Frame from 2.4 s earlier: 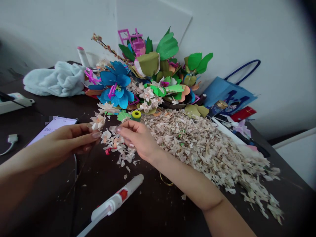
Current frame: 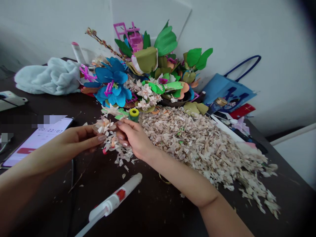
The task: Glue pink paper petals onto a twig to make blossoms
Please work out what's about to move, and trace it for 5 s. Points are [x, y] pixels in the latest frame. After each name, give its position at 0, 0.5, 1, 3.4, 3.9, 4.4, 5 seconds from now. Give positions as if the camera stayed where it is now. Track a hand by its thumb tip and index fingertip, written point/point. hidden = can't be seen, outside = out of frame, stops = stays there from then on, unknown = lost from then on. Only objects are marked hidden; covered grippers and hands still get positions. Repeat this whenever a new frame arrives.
twig with pale pink paper blossoms: [100, 136] [100, 135] hidden hidden hidden [91, 135] [95, 136]
small red scrap: [104, 151] [104, 151] [104, 151] [104, 151] [121, 162] [150, 147] [154, 149]
right hand: [115, 122]/[117, 129] [114, 127]/[117, 132] [110, 132]/[115, 131] [117, 141]/[118, 142] [128, 141]/[129, 142] [161, 133]/[161, 136] [174, 130]/[173, 131]

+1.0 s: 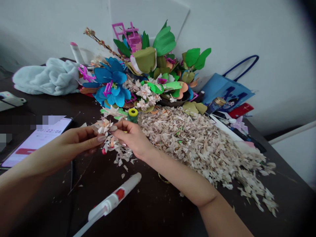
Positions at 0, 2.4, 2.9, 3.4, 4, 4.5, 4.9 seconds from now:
twig with pale pink paper blossoms: hidden hidden hidden [90, 135] [94, 136] [97, 134] [101, 132]
small red scrap: [104, 151] [104, 151] [120, 161] [149, 146] [153, 148] stops
right hand: [109, 132]/[114, 131] [116, 141]/[117, 142] [127, 141]/[127, 142] [159, 132]/[160, 135] [173, 130]/[172, 130] [182, 123]/[179, 125] [188, 125]/[186, 118]

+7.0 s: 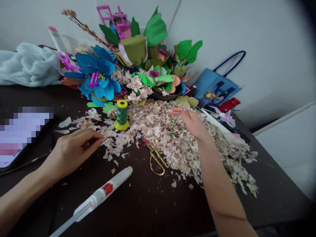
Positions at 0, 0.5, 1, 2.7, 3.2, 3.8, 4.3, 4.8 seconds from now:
pale pink paper petal: hidden [190, 107] [166, 120] [118, 138] [109, 146] [111, 146] [111, 147] [112, 144]
right hand: [182, 107]/[171, 111] [189, 106]/[190, 112] [167, 120]/[165, 122] [121, 137]/[122, 136] [110, 150]/[111, 145] [112, 146]/[115, 146] [112, 145]/[116, 146] [115, 142]/[117, 143]

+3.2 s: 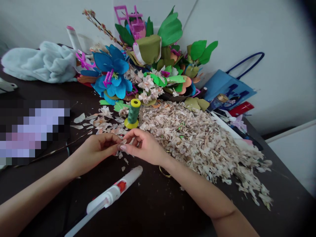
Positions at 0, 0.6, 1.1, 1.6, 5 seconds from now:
pale pink paper petal: [122, 144] [123, 143] [125, 145] [125, 142] [140, 143]
right hand: [124, 148]/[124, 143] [125, 144]/[128, 144] [126, 143]/[129, 144] [129, 140]/[130, 141] [140, 142]/[143, 143]

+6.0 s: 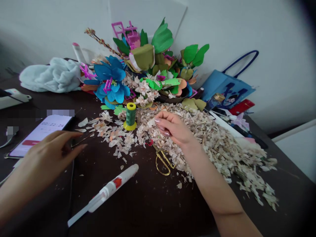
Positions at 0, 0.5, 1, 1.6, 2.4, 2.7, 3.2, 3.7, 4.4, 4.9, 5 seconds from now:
twig with pale pink paper blossoms: [91, 134] [76, 129] [92, 121] [90, 119] [92, 121] [93, 122] [93, 121] [93, 122] stops
pale pink paper petal: [152, 122] [142, 127] [117, 115] [102, 108] [100, 111] [102, 111] [99, 109] [99, 109] [100, 110] hidden hidden
left hand: [85, 142]/[84, 135] [82, 134]/[79, 134] [98, 125]/[98, 126] [98, 124]/[97, 127] [98, 125]/[97, 128] [99, 125]/[97, 128] [97, 126]/[96, 128] [97, 126]/[96, 129] [98, 127]/[98, 130] [96, 127]/[95, 127] [96, 127]/[95, 126]
right hand: [154, 120]/[158, 123] [145, 124]/[147, 127] [118, 114]/[122, 120] [106, 110]/[110, 115] [94, 110]/[104, 115] [109, 104]/[105, 115] [98, 113]/[104, 114] [100, 113]/[105, 114] [97, 112]/[106, 115] [114, 123]/[117, 125] [118, 126]/[122, 128]

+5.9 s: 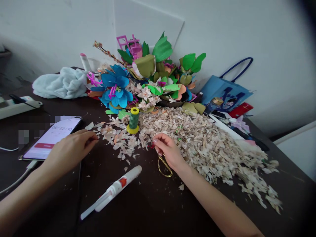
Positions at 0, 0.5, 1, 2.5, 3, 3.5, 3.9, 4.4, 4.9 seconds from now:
twig with pale pink paper blossoms: [96, 138] [100, 139] [104, 139] stops
small red scrap: [153, 145] [153, 145] [153, 145] [153, 145] [153, 145] [152, 142] [156, 125] [156, 147] [156, 147]
left hand: [98, 140]/[97, 142] [100, 141]/[98, 141] [118, 150]/[119, 155] unknown
right hand: [154, 139]/[155, 142] [153, 139]/[153, 141] [160, 142]/[158, 147] [164, 142]/[162, 145] [164, 138]/[159, 137] [154, 145]/[150, 142] [161, 132]/[157, 128] [159, 137]/[162, 143] [163, 132]/[160, 131]

